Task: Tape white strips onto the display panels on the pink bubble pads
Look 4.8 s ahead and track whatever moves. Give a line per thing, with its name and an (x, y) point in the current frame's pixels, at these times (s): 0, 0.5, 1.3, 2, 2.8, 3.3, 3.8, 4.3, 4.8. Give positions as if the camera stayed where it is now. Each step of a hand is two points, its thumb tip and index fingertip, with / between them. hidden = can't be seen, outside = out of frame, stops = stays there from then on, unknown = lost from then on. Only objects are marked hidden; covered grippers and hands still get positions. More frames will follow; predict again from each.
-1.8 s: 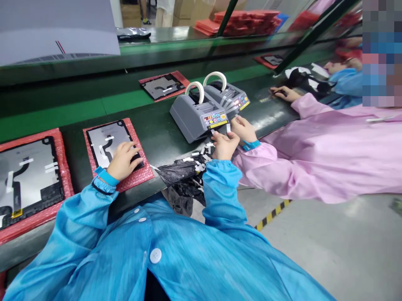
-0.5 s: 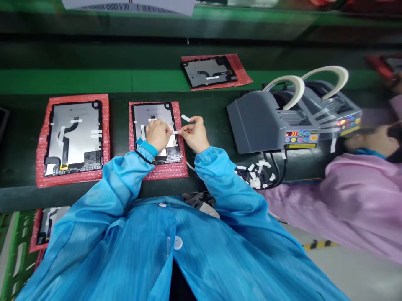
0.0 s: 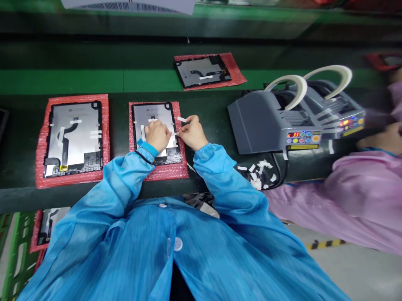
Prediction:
display panel on pink bubble pad: (156, 134) (156, 134) (156, 134) (156, 134) (105, 125) (81, 137) (70, 137) stops
display panel on pink bubble pad: (203, 70) (203, 70) (203, 70) (203, 70) (203, 70) (148, 70) (138, 67) (162, 148) (163, 149)
white tape strip: (176, 135) (94, 132) stops
white tape strip: (182, 120) (178, 127) (173, 129) (172, 130) (94, 128) stops
left hand: (170, 133)/(168, 138) (171, 124)/(168, 128) (170, 127)/(166, 132) (169, 132)/(167, 130) (73, 120)/(71, 119) (52, 133)/(50, 131) (134, 139)/(132, 131) (147, 137)/(143, 136) (142, 137)/(141, 132)
right hand: (178, 133)/(184, 122) (179, 130)/(184, 129) (175, 128)/(175, 131) (180, 138)/(174, 132) (123, 114)/(129, 107) (159, 80)/(162, 81) (155, 61)/(157, 58) (164, 179)/(166, 172) (295, 154)/(288, 162)

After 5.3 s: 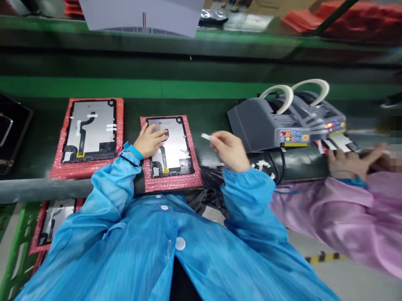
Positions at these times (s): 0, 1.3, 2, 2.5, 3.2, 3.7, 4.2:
white tape strip: (206, 136) (167, 134) hidden hidden hidden hidden hidden
white tape strip: hidden hidden (329, 159) (352, 156) (229, 127) (205, 132) (199, 133)
white tape strip: hidden hidden hidden (293, 148) (197, 142) (189, 145) (187, 146)
left hand: (162, 143)/(168, 140) (162, 143)/(166, 135) (181, 143)/(182, 138) (189, 145)/(193, 142) (191, 141)/(186, 145) (184, 144)/(182, 147) (182, 145)/(180, 148)
right hand: (208, 139)/(211, 143) (217, 133)/(217, 140) (308, 156)/(299, 162) (299, 151)/(314, 161) (203, 141)/(215, 132) (190, 143)/(201, 135) (188, 145)/(197, 136)

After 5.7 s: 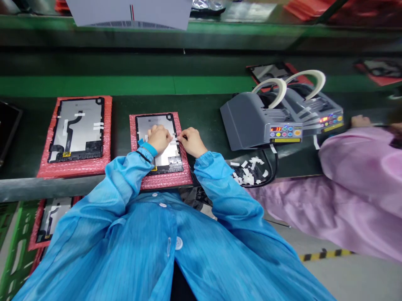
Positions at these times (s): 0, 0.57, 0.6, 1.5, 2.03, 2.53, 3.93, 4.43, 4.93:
stack of display panels on pink bubble pads: (73, 171) (73, 171) (73, 171) (73, 171) (73, 171) (79, 174) (69, 270) (109, 261) (95, 266)
display panel on pink bubble pad: (159, 144) (159, 144) (159, 144) (160, 144) (89, 125) (74, 137) (53, 278) (97, 267) (84, 270)
left hand: (171, 138)/(168, 142) (169, 138)/(166, 140) (169, 137)/(166, 139) (133, 145)/(133, 147) (52, 119)/(56, 120) (37, 169)/(45, 174) outside (82, 296)/(85, 296) (71, 281)/(67, 288)
right hand: (179, 137)/(178, 140) (181, 136)/(180, 139) (183, 136)/(180, 139) (176, 135)/(177, 138) (111, 114)/(115, 107) (85, 105)/(92, 99) (33, 270)/(47, 255) unknown

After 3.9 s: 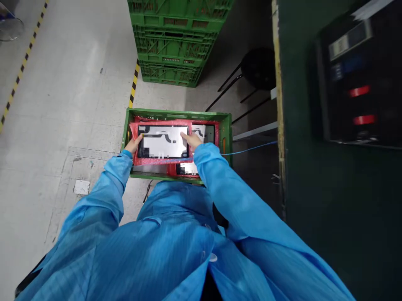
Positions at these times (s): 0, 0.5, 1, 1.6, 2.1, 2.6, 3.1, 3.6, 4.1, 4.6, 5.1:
stack of display panels on pink bubble pads: (162, 150) (150, 167) (153, 160) hidden hidden hidden hidden hidden hidden hidden hidden
display panel on pink bubble pad: (163, 142) (151, 161) (154, 156) hidden hidden hidden hidden hidden hidden hidden hidden
left hand: (142, 134)/(143, 134) (138, 152)/(136, 152) (151, 147)/(147, 143) outside outside outside outside outside outside outside outside

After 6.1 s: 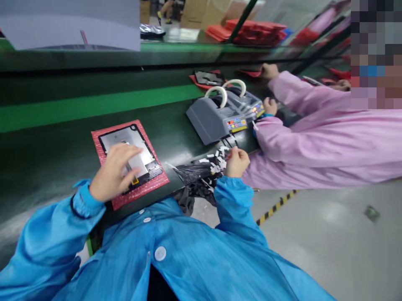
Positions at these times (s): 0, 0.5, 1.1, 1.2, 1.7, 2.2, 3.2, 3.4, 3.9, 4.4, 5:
white tape strip: (229, 145) (244, 138) (255, 132) (260, 132) (169, 135) (158, 133) (151, 133) (150, 140) (147, 146) (147, 147) (57, 162)
white tape strip: hidden hidden (234, 135) (235, 134) (162, 153) (153, 149) (149, 150) stops
left hand: (140, 167)/(146, 150) (261, 291)/(297, 273) (194, 180)/(191, 181) (179, 166)/(174, 168) (164, 150)/(158, 154) (149, 149)/(147, 153) (145, 151)/(141, 151) (141, 142)/(139, 142) (142, 145)/(141, 149) (143, 147)/(142, 151) (127, 150)/(125, 148)
right hand: (234, 141)/(228, 150) (241, 138)/(239, 144) (238, 133)/(248, 138) (239, 134)/(253, 138) (164, 152)/(174, 139) (152, 147)/(162, 137) (152, 149)/(155, 137) (152, 146)/(155, 141) (147, 145)/(152, 146) (148, 145)/(149, 148) (158, 151)/(151, 146)

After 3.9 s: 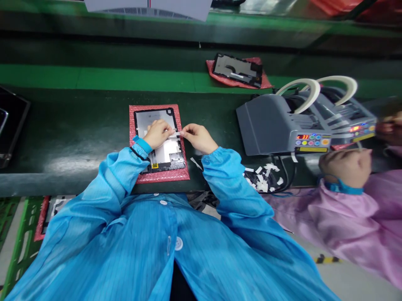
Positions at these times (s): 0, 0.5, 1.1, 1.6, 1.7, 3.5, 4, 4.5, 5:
display panel on pink bubble pad: (159, 140) (159, 140) (159, 140) (160, 143) (155, 145) (74, 132) stops
display panel with black flex cable: (237, 70) (237, 70) (237, 70) (237, 70) (237, 70) (237, 70) (167, 60) (166, 147) (165, 146)
pink bubble pad: (237, 80) (237, 80) (237, 80) (237, 80) (237, 80) (169, 117) (162, 127) (165, 155) (165, 155)
white tape strip: (177, 134) (176, 134) (94, 125) stops
left hand: (172, 131)/(170, 135) (172, 133)/(169, 138) (155, 132)/(154, 129) (132, 131)/(132, 133) (130, 131)/(130, 133) (159, 116)/(155, 112) (149, 136)/(144, 124) (142, 156)/(140, 140) (140, 154)/(142, 146)
right hand: (177, 133)/(182, 135) (178, 133)/(178, 136) (186, 143)/(180, 135) (181, 130)/(178, 132) (174, 135)/(173, 134) (194, 87)/(196, 95) (192, 68)/(190, 78) (181, 144)/(183, 150) (261, 151)/(251, 153)

